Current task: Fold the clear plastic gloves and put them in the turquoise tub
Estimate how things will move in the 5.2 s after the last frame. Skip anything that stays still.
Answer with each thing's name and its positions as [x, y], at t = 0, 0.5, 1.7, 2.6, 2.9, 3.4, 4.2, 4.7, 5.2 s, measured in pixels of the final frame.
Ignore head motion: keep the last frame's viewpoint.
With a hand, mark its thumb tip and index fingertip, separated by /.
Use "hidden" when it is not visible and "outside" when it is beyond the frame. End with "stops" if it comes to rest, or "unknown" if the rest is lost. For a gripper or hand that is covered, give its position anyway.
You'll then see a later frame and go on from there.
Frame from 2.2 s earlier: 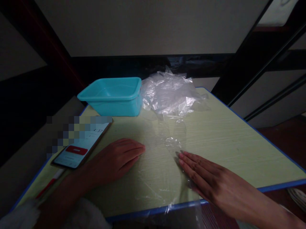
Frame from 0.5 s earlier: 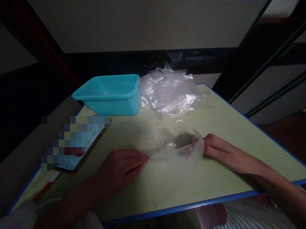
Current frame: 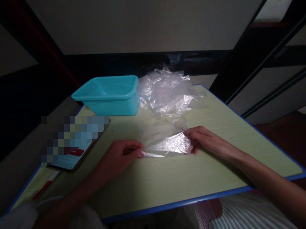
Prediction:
left hand: [144, 151]/[144, 151] [144, 148]/[140, 137] [144, 151]/[132, 124] [143, 153]/[137, 129] [141, 154]/[140, 138] [141, 143]/[144, 138] [161, 183]/[172, 154] [161, 185]/[173, 157] [161, 185]/[173, 158]
right hand: [179, 133]/[186, 146] [179, 143]/[177, 130] [185, 146]/[183, 124] [184, 145]/[180, 127] [183, 145]/[182, 131] [185, 136]/[178, 131] [165, 153]/[156, 132] [168, 158]/[159, 131] [173, 148]/[164, 125]

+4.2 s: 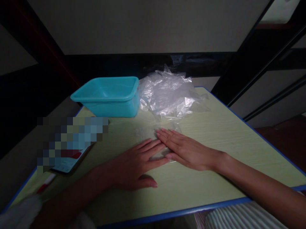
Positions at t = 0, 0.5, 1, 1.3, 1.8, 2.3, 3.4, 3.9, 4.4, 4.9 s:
clear plastic glove: [160, 142] [160, 142] [161, 143] [161, 143] [158, 142] [158, 144] [160, 144] [159, 141] [168, 151] [168, 154]
left hand: [160, 190]/[172, 159] [159, 192]/[173, 162] [159, 192]/[173, 163] [162, 175]/[169, 149] [154, 154]/[156, 135] [158, 157]/[156, 135] [158, 157]/[156, 134] [169, 192]/[178, 160] [173, 210]/[187, 178] [174, 212]/[188, 183]
right hand: [164, 158]/[156, 136] [167, 164]/[159, 134] [173, 153]/[164, 128] [171, 155]/[164, 127] [167, 160]/[161, 127] [163, 161]/[159, 132] [169, 157]/[165, 128] [174, 131]/[168, 129] [168, 149]/[158, 143] [157, 169]/[142, 145]

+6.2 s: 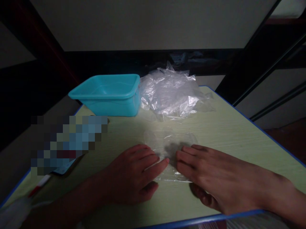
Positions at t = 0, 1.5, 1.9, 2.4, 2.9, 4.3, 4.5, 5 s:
clear plastic glove: [171, 155] [163, 140] [163, 140] [165, 138] [164, 135] [171, 158] [163, 156] [159, 156]
left hand: [155, 177]/[168, 163] [149, 160]/[151, 149] [149, 156]/[152, 150] [145, 148]/[151, 152] [144, 147]/[151, 151] [144, 144]/[145, 153] [146, 138]/[142, 144] [144, 134]/[140, 140]
right hand: [192, 186]/[174, 172] [182, 161]/[188, 163] [186, 152]/[190, 157] [190, 148]/[188, 151] [192, 152]/[193, 160] [209, 145]/[216, 155] [183, 141]/[193, 145] [175, 139]/[179, 139]

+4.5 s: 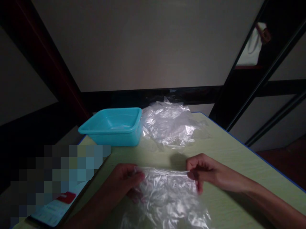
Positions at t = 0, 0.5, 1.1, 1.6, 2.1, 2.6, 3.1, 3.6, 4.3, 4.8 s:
clear plastic glove: [166, 197] [162, 196] [162, 192] [164, 191] [153, 195] [153, 200] [155, 199] [157, 194] [161, 196] [159, 196]
left hand: [148, 174]/[144, 180] [145, 168]/[142, 174] [144, 164]/[139, 170] [145, 169]/[140, 157] [145, 161]/[142, 150] [142, 158]/[142, 150] [137, 158]/[136, 153] [139, 160]/[139, 156] [161, 215]/[165, 178] outside/[145, 185]
right hand: [185, 178]/[196, 183] [177, 173]/[181, 172] [178, 168]/[180, 166] [179, 166]/[183, 165] [182, 210]/[185, 195] [178, 197]/[163, 169] [177, 217]/[160, 166] [181, 215]/[166, 162] [171, 226]/[160, 172] [170, 226]/[159, 172]

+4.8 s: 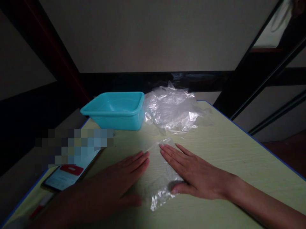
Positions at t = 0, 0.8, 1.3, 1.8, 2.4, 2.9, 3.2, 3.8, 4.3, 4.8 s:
clear plastic glove: [160, 173] [163, 173] [165, 172] [165, 172] [164, 170] [166, 172] [166, 172] [162, 159] [161, 156] [161, 157]
left hand: [139, 200]/[147, 164] [137, 164]/[144, 162] [141, 165]/[151, 156] [141, 166]/[148, 158] [138, 165]/[143, 164] [140, 169]/[141, 172] [138, 171]/[141, 169] [136, 167]/[141, 160] [137, 165]/[141, 149] [141, 146]/[141, 142]
right hand: [170, 197]/[161, 153] [186, 203]/[166, 158] [191, 189]/[183, 184] [186, 183]/[181, 181] [184, 168]/[176, 168] [187, 171]/[183, 175] [189, 171]/[186, 180] [182, 159]/[188, 165] [180, 156]/[182, 152] [179, 152]/[178, 139]

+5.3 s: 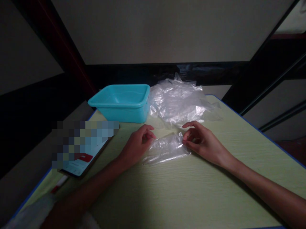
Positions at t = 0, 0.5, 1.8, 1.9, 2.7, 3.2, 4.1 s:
left hand: [152, 139]/[155, 132] [153, 140]/[154, 125] [146, 139]/[146, 123] [147, 139]/[146, 123] [148, 136]/[152, 126] [146, 139]/[153, 128] [185, 175]/[171, 144]
right hand: [183, 141]/[182, 130] [183, 142]/[182, 131] [184, 141]/[182, 127] [184, 141]/[182, 126] [169, 172]/[168, 137] [168, 171]/[168, 136] [167, 170]/[165, 137]

